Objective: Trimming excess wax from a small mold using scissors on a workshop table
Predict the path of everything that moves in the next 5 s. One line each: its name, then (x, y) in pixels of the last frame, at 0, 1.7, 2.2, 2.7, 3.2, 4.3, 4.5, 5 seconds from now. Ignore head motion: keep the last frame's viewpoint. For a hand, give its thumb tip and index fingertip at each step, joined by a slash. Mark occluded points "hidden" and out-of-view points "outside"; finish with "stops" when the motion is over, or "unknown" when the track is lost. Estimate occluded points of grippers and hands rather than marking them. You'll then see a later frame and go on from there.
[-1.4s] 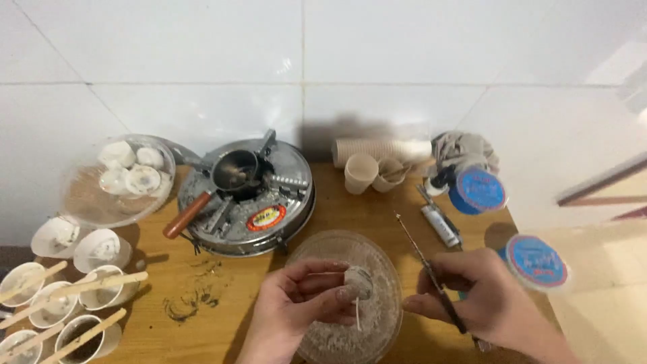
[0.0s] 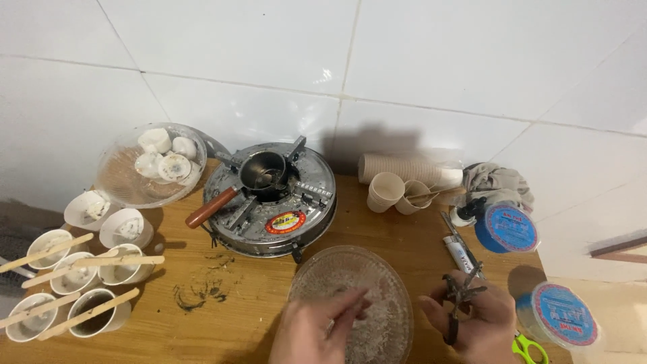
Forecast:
small grey wax candle with wick: hidden hidden (350, 300) (362, 300) (357, 309) (382, 314) (381, 314) (382, 321)
black-handled scissors: (457, 296) (448, 295) (441, 299) (441, 298) (419, 311) (391, 308) (391, 309) (398, 337)
left hand: (357, 307)/(375, 275) (353, 306)/(344, 294) (357, 315)/(334, 299) (357, 313)/(356, 289) (353, 308)/(362, 294) (367, 331)/(379, 296) (376, 359)/(380, 293) (371, 356)/(380, 305)
right hand: (419, 301)/(434, 304) (414, 291)/(431, 296) (413, 291)/(437, 300) (415, 294)/(450, 303) (413, 302)/(449, 309) (364, 328)/(416, 338) (367, 329)/(405, 334) (378, 342)/(416, 329)

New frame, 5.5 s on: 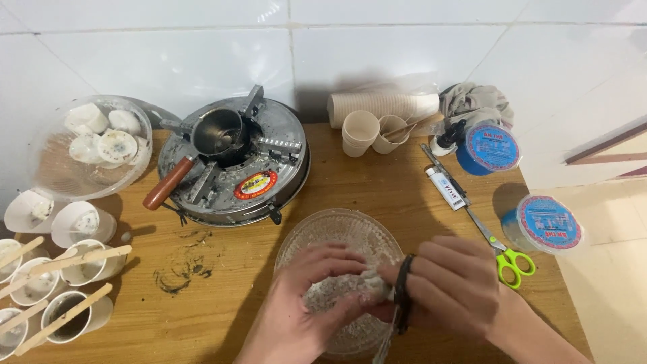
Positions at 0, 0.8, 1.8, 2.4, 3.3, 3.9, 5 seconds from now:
small grey wax candle with wick: (372, 286) (371, 281) (347, 281) (360, 302) (352, 292) (343, 282) (343, 277)
black-handled scissors: (397, 308) (414, 285) (402, 315) (401, 321) (396, 316) (396, 314) (393, 306)
left hand: (374, 299)/(370, 276) (368, 302)/(361, 266) (344, 299)/(339, 267) (353, 321)/(350, 285) (350, 318)/(352, 283) (335, 298)/(334, 267) (342, 290)/(332, 264)
right hand: (373, 306)/(386, 274) (391, 301)/(425, 270) (380, 343)/(442, 339) (385, 356)/(434, 328) outside/(423, 330) (388, 335)/(436, 334) (373, 322)/(435, 329)

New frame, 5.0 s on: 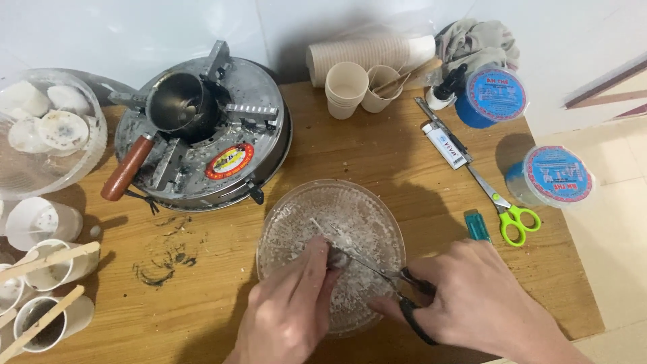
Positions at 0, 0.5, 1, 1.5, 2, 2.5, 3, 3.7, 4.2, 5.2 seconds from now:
small grey wax candle with wick: (335, 257) (328, 252) (340, 267) (350, 289) (338, 279) (336, 270) (343, 270) (328, 243) (357, 297) (333, 243)
black-handled scissors: (392, 279) (392, 285) (392, 286) (392, 288) (399, 287) (403, 282) (398, 278) (393, 270) (399, 293) (389, 271)
left hand: (335, 270)/(321, 245) (323, 272)/(320, 237) (334, 289)/(337, 251) (338, 299)/(350, 271) (333, 290)/(344, 263) (335, 284)/(346, 271) (348, 284)/(350, 272) (326, 263)/(313, 230) (351, 310)/(356, 292) (337, 266)/(321, 229)
right hand: (372, 298)/(438, 300) (381, 303)/(436, 309) (369, 332)/(432, 295) (371, 343)/(417, 290) (379, 321)/(444, 302) (391, 322)/(454, 297) (387, 314)/(449, 292) (380, 297)/(443, 294) (389, 327)/(436, 289) (373, 298)/(443, 292)

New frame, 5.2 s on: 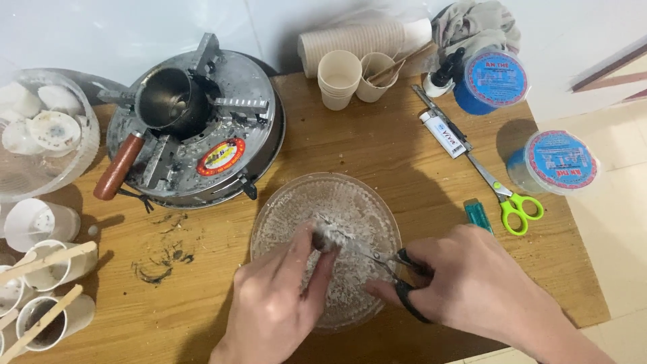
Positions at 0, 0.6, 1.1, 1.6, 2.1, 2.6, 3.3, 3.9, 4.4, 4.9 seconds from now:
small grey wax candle with wick: (327, 238) (332, 256) (321, 235) (338, 249) (319, 234) (324, 239) (326, 241) (323, 248) (325, 246) (314, 240)
black-handled scissors: (386, 265) (381, 268) (371, 270) (379, 263) (368, 269) (374, 261) (373, 267) (377, 272) (384, 272) (375, 279)
left hand: (332, 261)/(313, 224) (335, 265)/(315, 242) (330, 246)/(312, 232) (339, 259)/(324, 235) (324, 245)/(308, 230) (331, 255)/(310, 236) (335, 250)/(316, 230) (331, 260)/(307, 239) (329, 259)/(303, 239) (322, 252)/(297, 234)
right hand: (371, 292)/(441, 285) (367, 285)/(435, 278) (362, 285)/(413, 297) (366, 279)/(429, 277) (359, 289)/(421, 298) (364, 282)/(425, 285) (368, 280)/(420, 290) (362, 300)/(421, 294) (363, 312)/(435, 298) (361, 299)/(419, 303)

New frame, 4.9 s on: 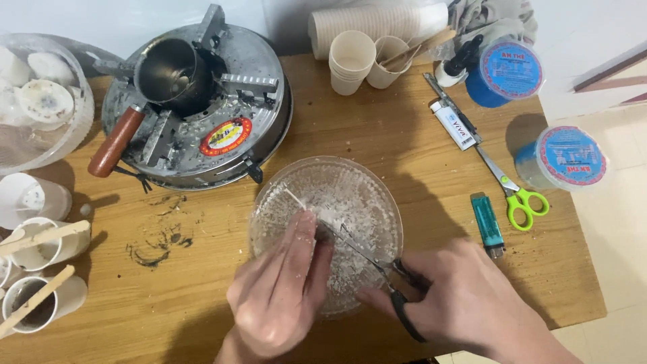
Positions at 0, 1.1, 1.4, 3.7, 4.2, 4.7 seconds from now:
small grey wax candle with wick: (322, 226) hidden hidden (313, 214) (293, 209) (296, 213)
black-handled scissors: (382, 269) (397, 223) (418, 213) (340, 234) stops
left hand: (330, 240)/(306, 220) (352, 263)/(358, 216) (291, 214)/(305, 180) (317, 238)/(302, 212) (294, 204)/(286, 185) (297, 225)/(282, 202)
right hand: (364, 289)/(424, 294) (465, 216)/(471, 247) (494, 209)/(505, 243) unknown

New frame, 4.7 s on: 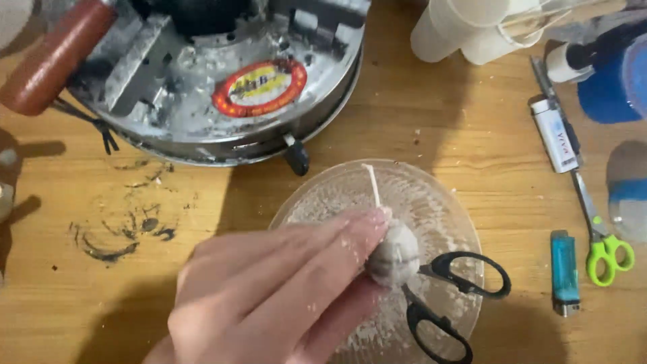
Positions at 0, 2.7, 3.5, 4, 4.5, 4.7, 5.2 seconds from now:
small grey wax candle with wick: (393, 254) (398, 244) (405, 240) (398, 244) (404, 276) (407, 286) (387, 264)
black-handled scissors: (420, 283) (420, 283) (420, 283) (420, 283) (416, 281) (409, 277) (404, 270)
left hand: (390, 273)/(371, 227) (393, 262)/(380, 225) (399, 266)/(385, 219) (392, 270)/(387, 227) (406, 301)/(397, 258) (403, 301)/(403, 265) (386, 284)/(369, 244)

